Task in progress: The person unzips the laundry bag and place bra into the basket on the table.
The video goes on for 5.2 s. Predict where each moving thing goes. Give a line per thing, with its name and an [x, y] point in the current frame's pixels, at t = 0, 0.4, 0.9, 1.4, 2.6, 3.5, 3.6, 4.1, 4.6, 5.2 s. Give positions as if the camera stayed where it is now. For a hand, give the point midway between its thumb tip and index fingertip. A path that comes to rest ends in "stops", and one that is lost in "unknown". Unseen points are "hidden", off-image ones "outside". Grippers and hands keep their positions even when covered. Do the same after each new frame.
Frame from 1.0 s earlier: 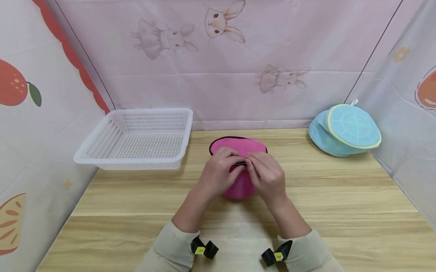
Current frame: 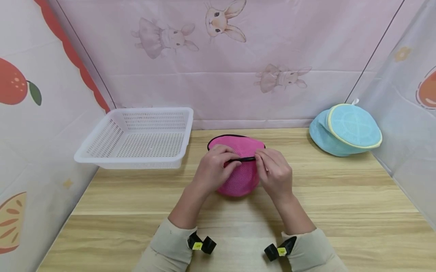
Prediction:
right hand: [253, 153] [257, 151] [250, 155] [244, 157] [254, 153] [246, 157] [247, 156] [253, 153] stops

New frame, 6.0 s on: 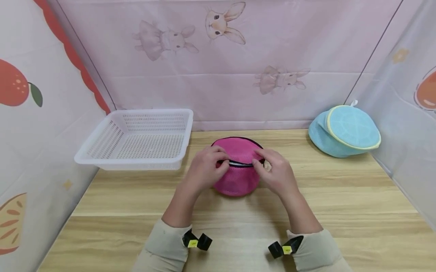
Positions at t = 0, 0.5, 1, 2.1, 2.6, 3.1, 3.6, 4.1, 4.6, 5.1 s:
black bra: hidden hidden [238, 157] [232, 161] [237, 164] [236, 166] [235, 169] [239, 167] [240, 168] [242, 165]
left hand: [226, 161] [232, 157] [234, 151] [237, 174] [239, 164] [238, 167] [233, 171] [235, 167] [237, 168] [239, 167]
right hand: [250, 156] [245, 158] [253, 150] [249, 158] [257, 148] [257, 152] [253, 155] [252, 158] stops

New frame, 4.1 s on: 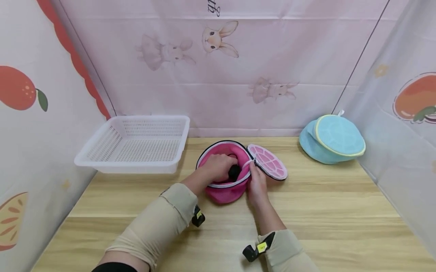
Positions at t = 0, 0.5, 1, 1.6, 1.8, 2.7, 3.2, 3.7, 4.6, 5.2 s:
pink mesh laundry bag: [227, 174] [226, 174] [227, 174] [227, 174] [227, 174] [227, 175] [226, 173] [226, 172] [220, 164] [214, 152]
black bra: [232, 171] [233, 172] [235, 169] [236, 166] [236, 163] [230, 145] [215, 137] [183, 126] [163, 143] [166, 148]
left hand: [229, 171] [230, 172] [233, 171] [232, 166] [232, 164] [227, 144] [209, 136] [177, 125] [156, 140] [166, 148]
right hand: [245, 162] [245, 164] [246, 164] [247, 162] [247, 163] [249, 165] [248, 165] [249, 167] [242, 155] [235, 144]

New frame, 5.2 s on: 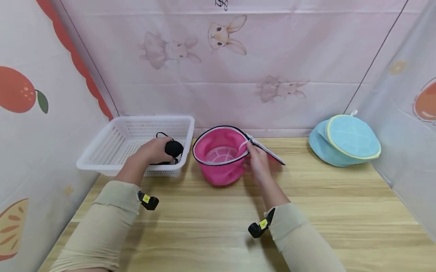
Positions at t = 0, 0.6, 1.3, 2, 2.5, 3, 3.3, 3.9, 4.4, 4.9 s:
pink mesh laundry bag: [221, 156] [216, 146] stops
blue mesh laundry bag: [344, 141] [344, 141] [344, 141] [344, 141] [344, 141] [344, 141] [344, 141] [344, 140] [326, 153] [306, 171]
left hand: [171, 150] [173, 148] [177, 138] [202, 137] [239, 149] [271, 155] [284, 157] [295, 166] [290, 168] [285, 167]
right hand: [243, 146] [235, 137] [235, 154] [253, 161] [296, 155] [330, 148] [336, 146] [339, 144] [322, 155] [312, 183]

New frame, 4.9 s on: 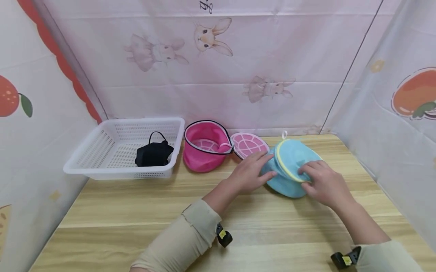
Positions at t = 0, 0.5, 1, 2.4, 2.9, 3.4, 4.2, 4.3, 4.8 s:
blue mesh laundry bag: [293, 168] [287, 175] [277, 177] [238, 175] [231, 173] [227, 171] [229, 175] [229, 175] [226, 177]
left hand: [272, 164] [270, 164] [256, 163] [247, 174] [246, 183] [234, 184] [214, 178] [221, 177] [235, 175]
right hand: [299, 178] [294, 195] [281, 184] [255, 155] [250, 157] [257, 154] [251, 165] [248, 165] [243, 172]

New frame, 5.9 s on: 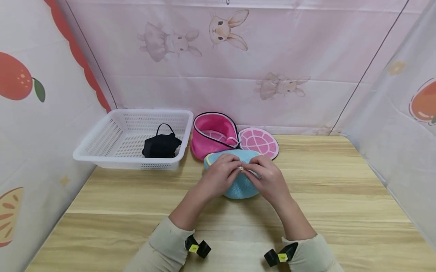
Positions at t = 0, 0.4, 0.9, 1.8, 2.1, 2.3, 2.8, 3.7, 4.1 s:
right hand: [240, 170] [242, 167] [246, 163] [248, 163] [243, 166] [242, 166] [249, 163] [245, 165] [244, 166]

